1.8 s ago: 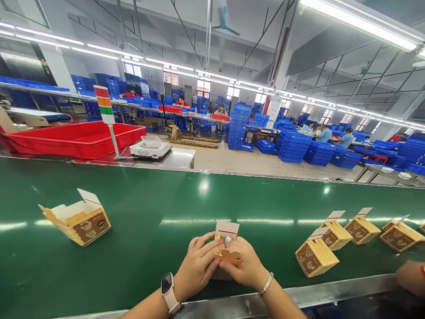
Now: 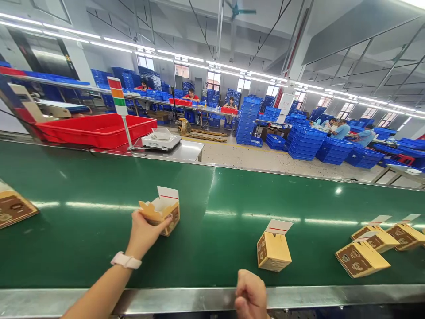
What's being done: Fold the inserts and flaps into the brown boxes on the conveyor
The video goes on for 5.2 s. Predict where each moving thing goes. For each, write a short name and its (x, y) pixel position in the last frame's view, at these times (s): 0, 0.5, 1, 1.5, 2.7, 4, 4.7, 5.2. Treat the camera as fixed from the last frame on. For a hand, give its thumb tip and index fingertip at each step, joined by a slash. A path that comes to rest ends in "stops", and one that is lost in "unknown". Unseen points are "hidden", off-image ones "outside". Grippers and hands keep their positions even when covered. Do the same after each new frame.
small brown cardboard box: (162, 214) (209, 238) (211, 244) (372, 259) stops
left hand: (175, 218)/(153, 213) (203, 250)/(204, 241) (209, 237)/(206, 224) (204, 203)/(197, 202) (206, 215)/(206, 220) (202, 214)/(190, 240) (199, 220)/(193, 241) (200, 209)/(181, 226)
right hand: (239, 298)/(234, 300) (201, 245)/(195, 248) (215, 242)/(221, 228) (247, 212)/(252, 213) (231, 229)/(229, 207) (231, 225)/(230, 205) (223, 232)/(214, 207) (214, 224)/(205, 198)

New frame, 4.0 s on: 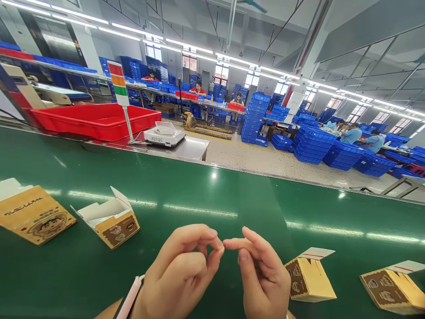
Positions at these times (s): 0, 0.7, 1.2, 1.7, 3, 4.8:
small brown cardboard box: (114, 223) (114, 223) (114, 223) (114, 223) (114, 223) (247, 256)
left hand: (207, 242)/(191, 282) (203, 247)/(194, 281) (205, 232)/(181, 259) (203, 241)/(184, 269) (223, 250)/(228, 261) (238, 236)/(236, 232)
right hand: (241, 252)/(242, 229) (232, 263)/(225, 241) (221, 252)/(214, 225) (235, 243)/(231, 228) (233, 253)/(240, 253) (232, 234)/(240, 232)

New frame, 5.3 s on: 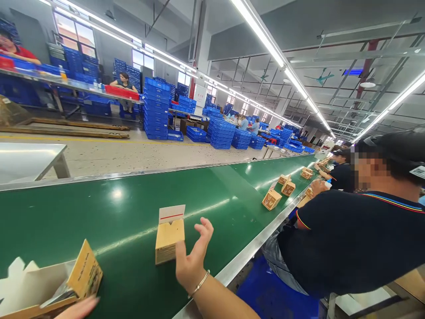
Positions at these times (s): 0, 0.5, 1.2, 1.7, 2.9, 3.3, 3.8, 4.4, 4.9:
small brown cardboard box: (56, 284) (102, 268) (141, 242) (164, 244) (199, 224) stops
small brown cardboard box: outside outside outside outside outside (148, 244) (167, 235) (178, 225) (178, 225)
right hand: (176, 244)/(189, 227) (84, 307)/(105, 244) (149, 243)/(165, 212) (186, 235)/(174, 226) (212, 222)/(220, 214) (153, 264)/(155, 233) (175, 225)/(178, 218) (177, 245)/(192, 225) outside/(133, 262)

